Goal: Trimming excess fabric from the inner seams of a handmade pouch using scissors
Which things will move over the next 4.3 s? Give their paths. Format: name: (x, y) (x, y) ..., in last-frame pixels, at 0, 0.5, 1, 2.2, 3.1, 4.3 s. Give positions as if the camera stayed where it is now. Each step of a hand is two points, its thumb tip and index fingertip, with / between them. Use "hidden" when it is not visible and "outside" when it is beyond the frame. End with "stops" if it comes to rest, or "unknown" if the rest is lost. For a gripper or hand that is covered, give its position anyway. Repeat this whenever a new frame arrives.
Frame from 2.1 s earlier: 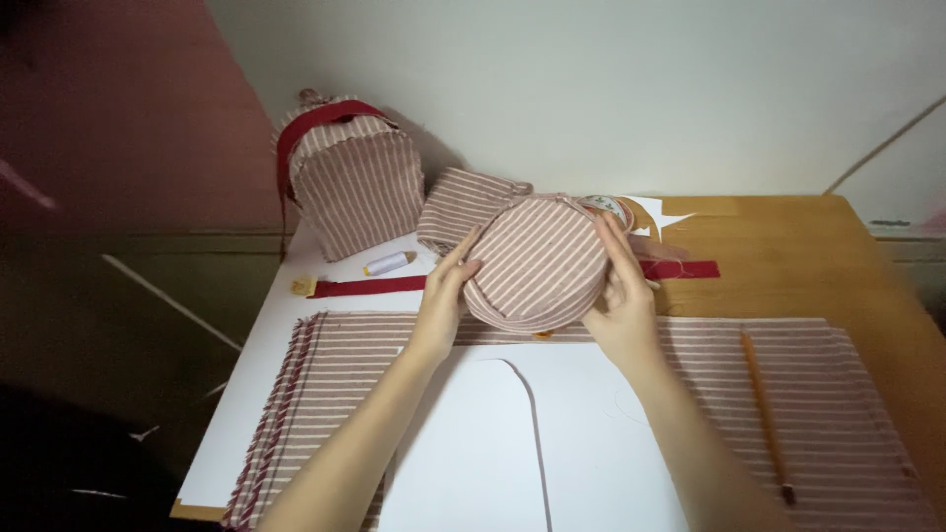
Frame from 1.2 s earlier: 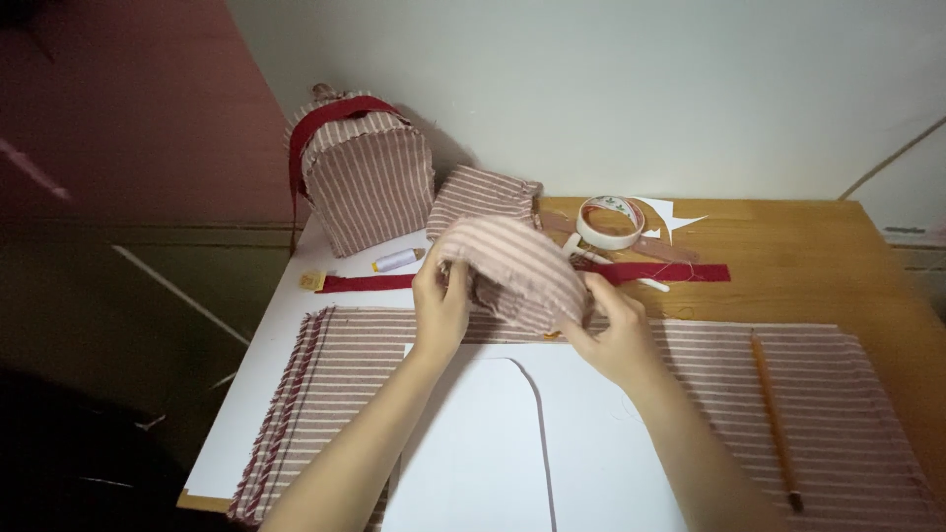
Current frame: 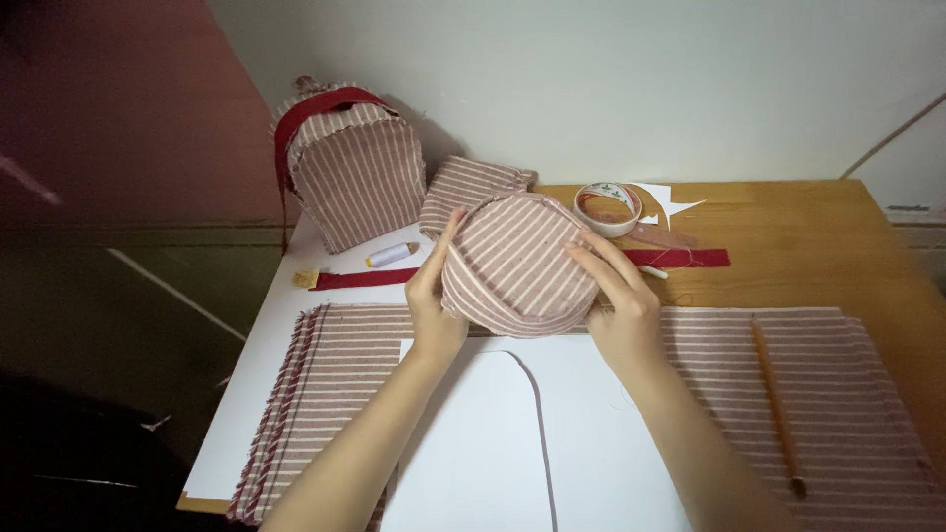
round striped fabric pouch: (519, 263) (514, 264) (529, 266) (553, 214) (538, 239) (545, 260)
left hand: (475, 254)/(456, 214) (469, 268)/(466, 255) (495, 259)/(465, 212) (496, 258)/(476, 211) (522, 280)/(490, 229) (504, 298)/(494, 255)
right hand: (590, 289)/(568, 253) (583, 280)/(565, 252) (578, 281)/(577, 241) (593, 265)/(625, 219) (584, 275)/(610, 233) (593, 262)/(592, 254)

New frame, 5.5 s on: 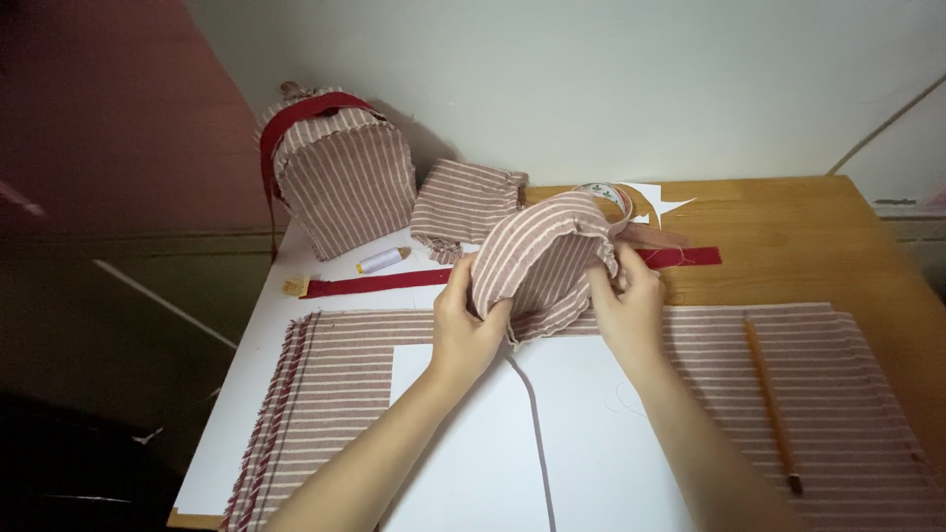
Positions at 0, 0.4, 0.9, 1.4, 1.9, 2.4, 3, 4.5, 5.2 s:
round striped fabric pouch: (542, 266) (542, 267) (520, 256) (524, 256) (515, 252) (530, 260) (529, 257) (524, 254) (543, 251)
left hand: (500, 303)/(491, 261) (501, 304)/(491, 260) (478, 285)/(467, 251) (484, 294)/(469, 252) (475, 290)/(461, 251) (486, 300)/(475, 255) (484, 299)/(470, 257) (483, 287)/(462, 247) (487, 276)/(474, 227)
right hand: (593, 262)/(594, 257) (596, 261)/(594, 263) (583, 263)/(583, 246) (572, 269)/(575, 260) (564, 278)/(564, 285) (581, 278)/(584, 298) (556, 288)/(550, 284) (564, 281)/(563, 272) (605, 253)/(591, 252)

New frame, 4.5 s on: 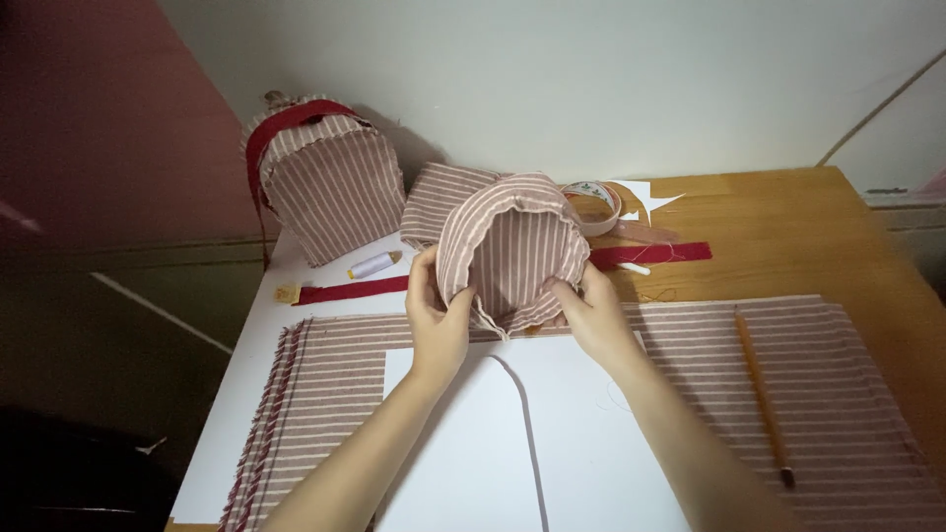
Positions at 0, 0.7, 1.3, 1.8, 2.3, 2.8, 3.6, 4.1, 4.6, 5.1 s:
round striped fabric pouch: (513, 254) (531, 251) (565, 229) (561, 236) (541, 236) (537, 242) (534, 231) (536, 244) (540, 260) (548, 251)
left hand: (472, 288)/(450, 250) (473, 278)/(460, 229) (545, 309)/(512, 248) (538, 308)/(510, 262) (514, 297)/(481, 250) (507, 298)/(474, 245) (540, 312)/(505, 255) (515, 302)/(499, 270) (506, 308)/(497, 277) (531, 311)/(493, 242)
right hand: (555, 280)/(554, 271) (594, 251)/(581, 251) (568, 254)/(558, 257) (577, 250)/(574, 247) (585, 245)/(587, 240) (581, 248)/(586, 247) (536, 278)/(536, 265) (572, 263)/(565, 257) (590, 254)/(580, 268) (604, 241)/(590, 261)

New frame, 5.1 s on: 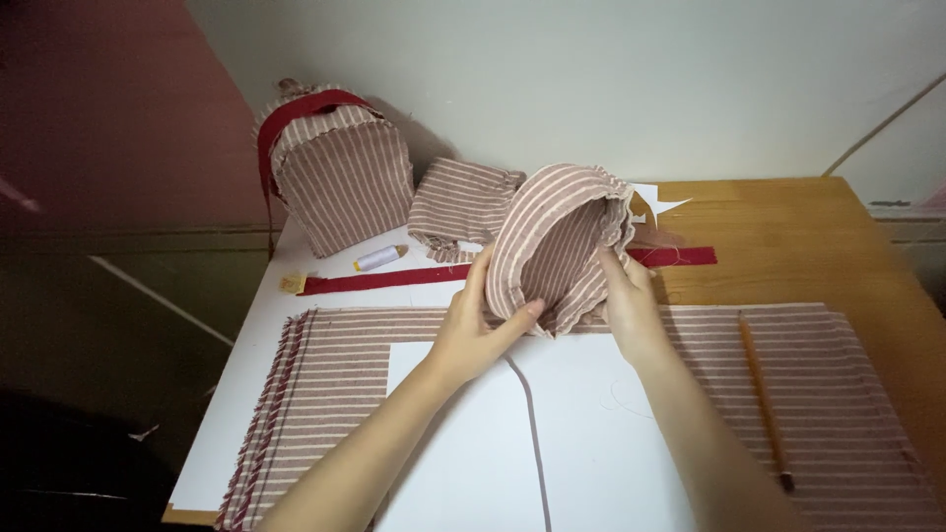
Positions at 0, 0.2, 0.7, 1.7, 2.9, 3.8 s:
left hand: (541, 308)/(504, 239) (538, 305)/(504, 242) (541, 323)/(513, 257) (517, 280)/(479, 226) (514, 282)/(490, 219) (512, 282)/(488, 222)
right hand: (612, 241)/(597, 261) (596, 254)/(591, 264) (588, 248)/(588, 250) (607, 243)/(605, 239) (611, 241)/(633, 221) (607, 245)/(629, 226)

